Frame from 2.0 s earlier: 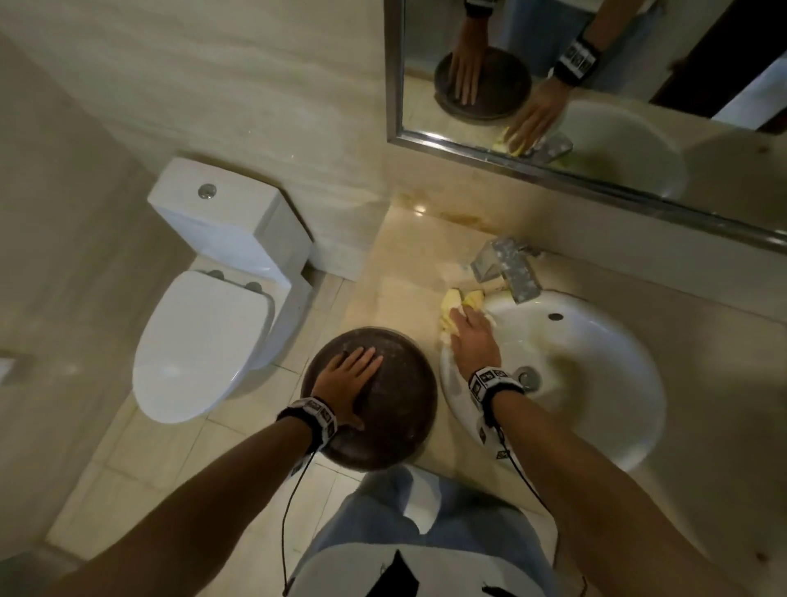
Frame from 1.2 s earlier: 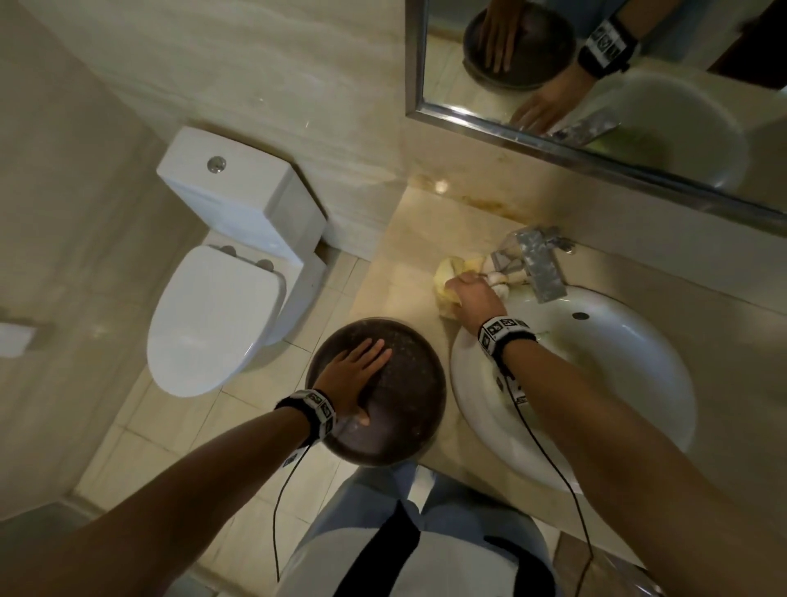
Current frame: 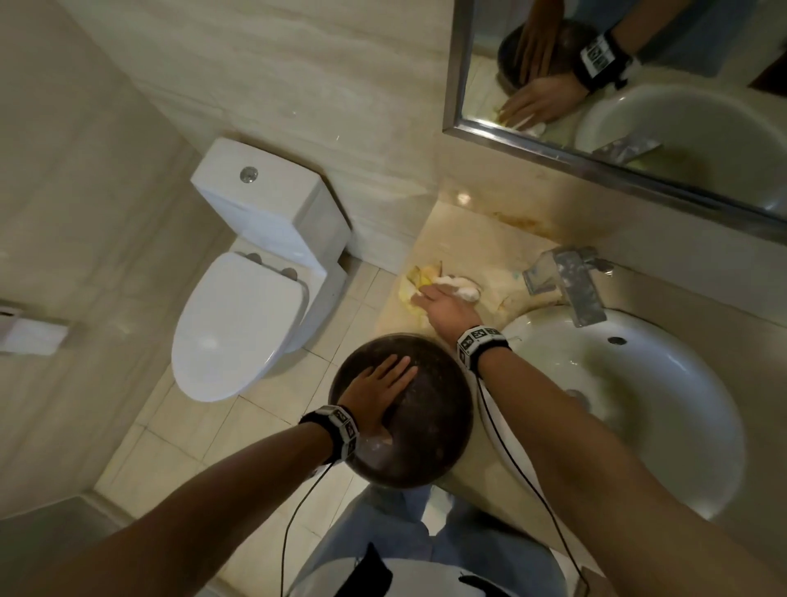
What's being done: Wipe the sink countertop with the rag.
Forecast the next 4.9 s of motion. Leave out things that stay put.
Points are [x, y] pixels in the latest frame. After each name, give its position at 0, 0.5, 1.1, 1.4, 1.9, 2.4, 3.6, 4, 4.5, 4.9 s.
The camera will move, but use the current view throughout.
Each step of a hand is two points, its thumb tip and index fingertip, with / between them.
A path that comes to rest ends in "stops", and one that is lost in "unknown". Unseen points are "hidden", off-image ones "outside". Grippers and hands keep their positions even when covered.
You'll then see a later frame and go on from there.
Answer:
yellow and white rag: [432, 286] [497, 232] [449, 248] [413, 294] [482, 303] [469, 343] [490, 302] [502, 281] [481, 326] [578, 381]
left hand: [394, 439]/[414, 366] [410, 408]/[420, 365] [402, 388]/[417, 358] [405, 385]/[425, 357] [394, 387]/[425, 360] [400, 392]/[428, 367] [408, 391]/[429, 360] [407, 392]/[429, 360] [410, 390]/[428, 360] [450, 377]/[440, 374]
right hand: [438, 312]/[414, 300] [500, 258]/[490, 232] [445, 275]/[430, 256] [417, 325]/[397, 315] [476, 338]/[467, 318] [475, 368]/[467, 352] [491, 324]/[480, 309] [500, 307]/[491, 283] [480, 344]/[477, 322] [583, 385]/[592, 370]

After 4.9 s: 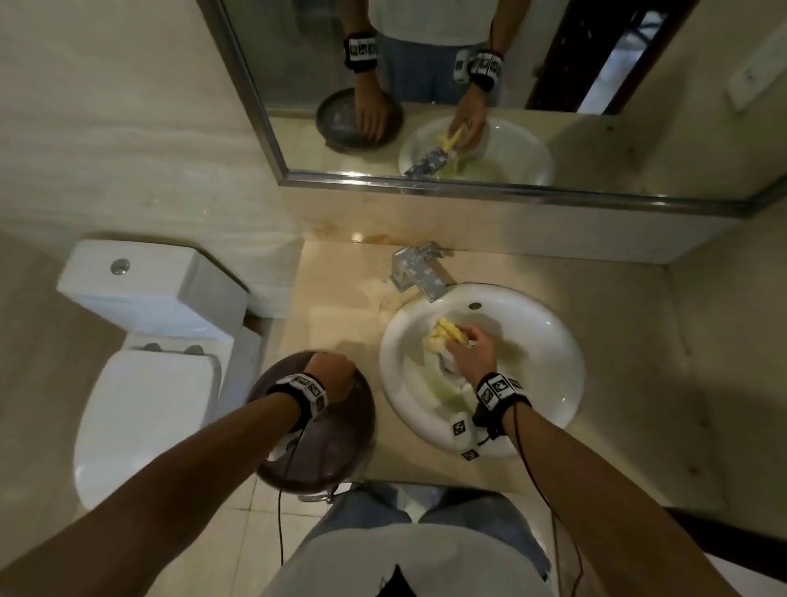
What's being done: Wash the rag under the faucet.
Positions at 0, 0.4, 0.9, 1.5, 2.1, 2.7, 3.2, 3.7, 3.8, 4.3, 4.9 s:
yellow and white rag: [445, 342] [490, 341] [491, 318] [468, 315] [451, 312] [452, 319] [446, 319] [441, 318] [440, 317] [444, 329] [441, 333]
left hand: [348, 378]/[341, 379] [413, 325]/[407, 314] [446, 276]/[439, 245] [441, 285]/[443, 251] [440, 289]/[444, 259] [461, 261]/[452, 267] [454, 317]/[437, 316] [426, 319]/[425, 312] [425, 323]/[421, 314] [442, 321]/[443, 319] [442, 324]/[434, 317]
right hand: [449, 344]/[452, 330] [495, 341]/[500, 333] [494, 320]/[495, 309] [472, 311]/[471, 303] [459, 317]/[454, 307] [459, 311]/[452, 311] [453, 292]/[433, 311] [441, 319]/[447, 324] [442, 321]/[449, 323] [445, 315]/[447, 313] [441, 313]/[440, 306]

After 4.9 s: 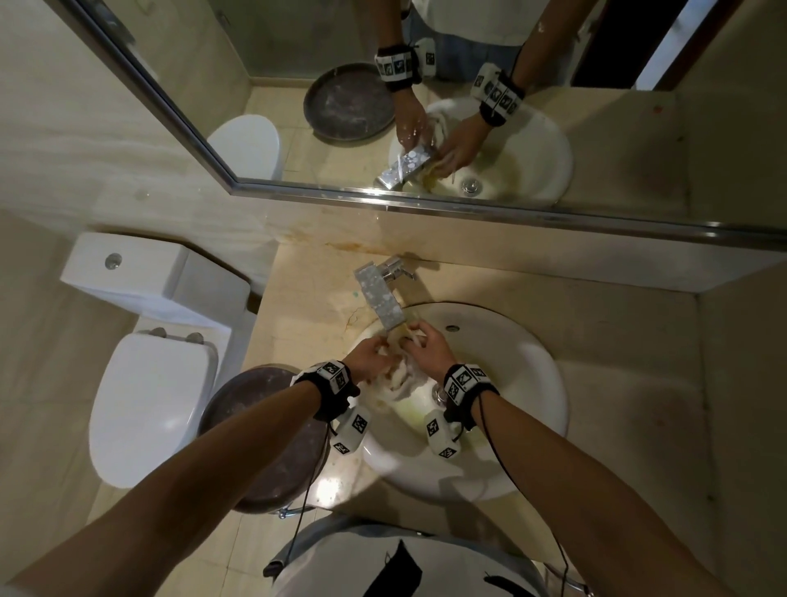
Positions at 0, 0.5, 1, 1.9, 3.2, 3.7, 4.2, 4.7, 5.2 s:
yellow and white rag: [400, 363] [403, 354] [407, 347] [411, 343] [402, 354] [393, 351] [400, 351] [403, 347] [392, 348]
left hand: [400, 355]/[396, 344] [392, 342]/[396, 344] [401, 349]/[405, 348] [396, 351]/[396, 342] [411, 349]/[392, 341] [379, 336]/[385, 336] [392, 347]/[395, 341] [399, 334]/[399, 335] [392, 333]/[392, 336]
right hand: [402, 341]/[403, 333] [408, 344]/[413, 348] [420, 349]/[416, 341] [415, 339]/[415, 332] [410, 334]/[406, 339] [396, 355]/[400, 338] [415, 352]/[411, 340] [406, 342]/[410, 327] [400, 343]/[393, 327]

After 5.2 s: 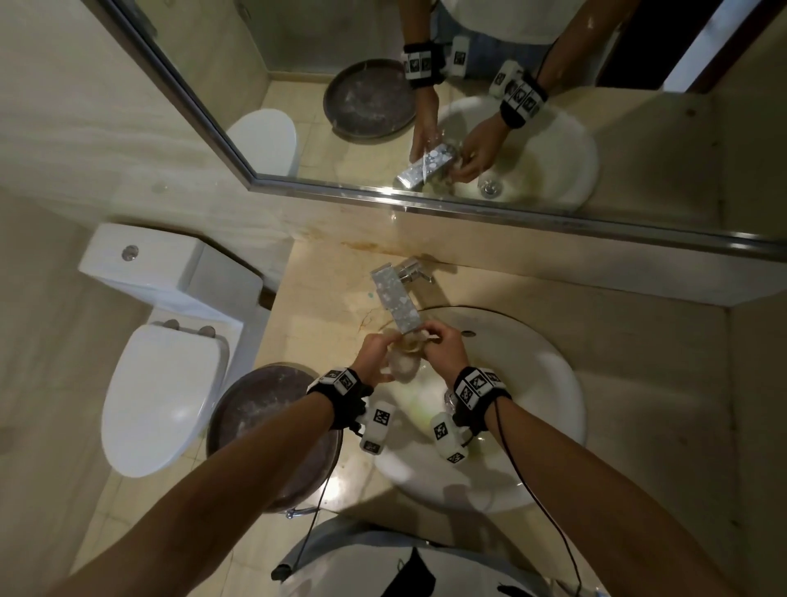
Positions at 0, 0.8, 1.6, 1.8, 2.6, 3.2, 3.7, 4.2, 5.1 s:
yellow and white rag: [407, 352] [413, 351] [418, 357] [415, 354] [424, 346] [425, 347] [421, 346] [421, 344] [430, 340]
left hand: [408, 337]/[408, 340] [415, 343]/[404, 336] [411, 346]/[408, 348] [413, 349]/[397, 345] [432, 353]/[424, 349] [421, 349]/[426, 347] [406, 343]/[419, 339] [407, 352]/[422, 346] [422, 332]/[416, 333]
right hand: [415, 347]/[409, 330] [420, 351]/[420, 332] [416, 348]/[419, 335] [419, 353]/[414, 335] [434, 347]/[432, 332] [441, 350]/[431, 332] [438, 347]/[426, 333] [435, 350]/[429, 330] [428, 344]/[437, 333]

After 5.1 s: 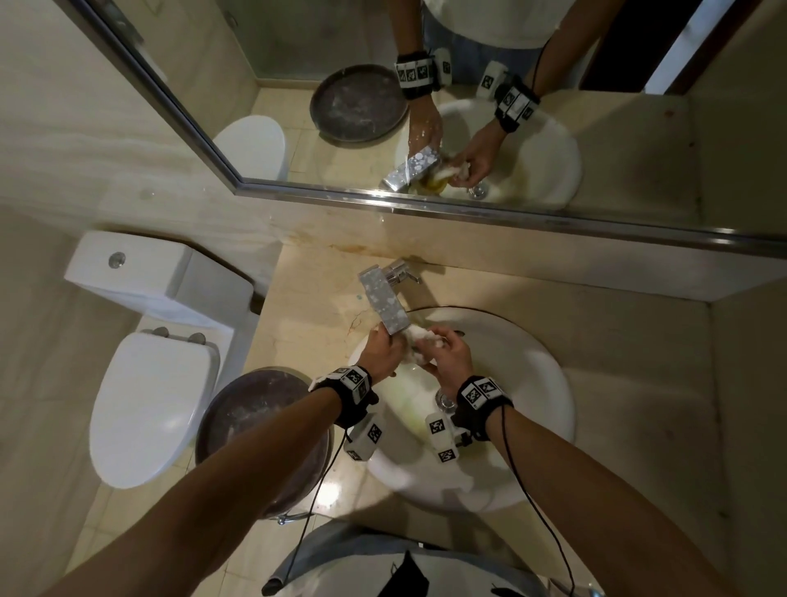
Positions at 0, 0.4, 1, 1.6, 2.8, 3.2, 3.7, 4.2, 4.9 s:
yellow and white rag: [418, 340] [418, 340] [408, 353] [401, 350] [402, 346] [392, 349] [394, 346] [406, 344] [409, 347]
left hand: [409, 332]/[404, 333] [401, 328]/[405, 330] [406, 363]/[401, 345] [401, 362]/[391, 331] [391, 347]/[391, 337] [381, 358]/[400, 348] [381, 352]/[394, 344] [395, 346]/[396, 339] [400, 352]/[402, 338]
right hand: [416, 344]/[425, 333] [419, 341]/[425, 336] [421, 351]/[418, 341] [413, 371]/[412, 347] [410, 358]/[412, 340] [405, 355]/[404, 343] [402, 351]/[401, 339] [422, 346]/[417, 335] [419, 344]/[416, 339]

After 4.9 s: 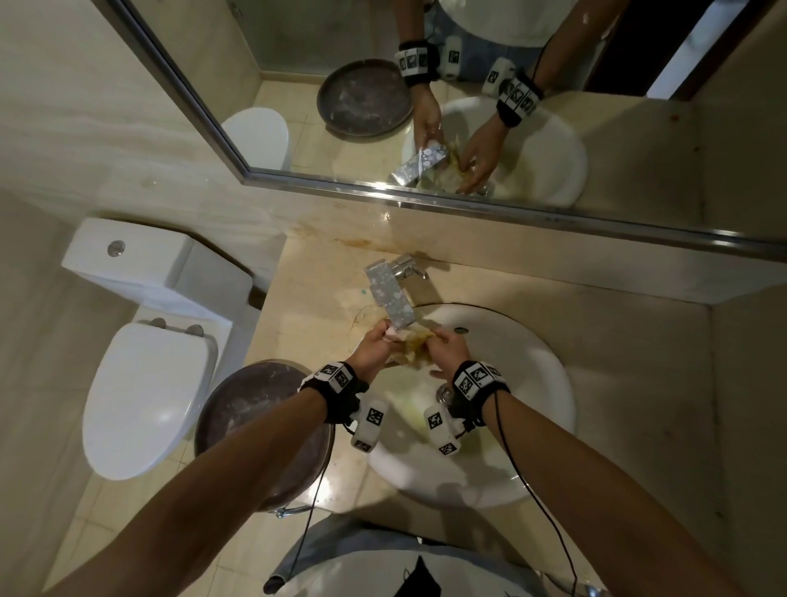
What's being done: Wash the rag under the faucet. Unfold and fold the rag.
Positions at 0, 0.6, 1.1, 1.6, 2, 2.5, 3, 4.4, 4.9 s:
yellow and white rag: [413, 342] [411, 344] [411, 343] [420, 351] [415, 346] [423, 345] [429, 344] [441, 391] [450, 398]
chrome faucet handle: [408, 265] [408, 265] [408, 265] [408, 265] [408, 265] [414, 269] [413, 269] [410, 281] [410, 281]
left hand: [405, 347]/[407, 334] [410, 325]/[402, 333] [415, 340]/[407, 334] [406, 344]/[417, 347] [387, 306]/[375, 287] [425, 314]/[432, 287] [425, 309]/[424, 293] [432, 395]/[445, 378] [407, 374]/[417, 373]
right hand: [423, 340]/[421, 335] [411, 339]/[410, 332] [410, 335]/[412, 338] [411, 344]/[417, 343] [407, 344]/[416, 338] [417, 345]/[422, 330] [419, 341]/[427, 328] [448, 363]/[440, 373] [456, 376]/[453, 382]

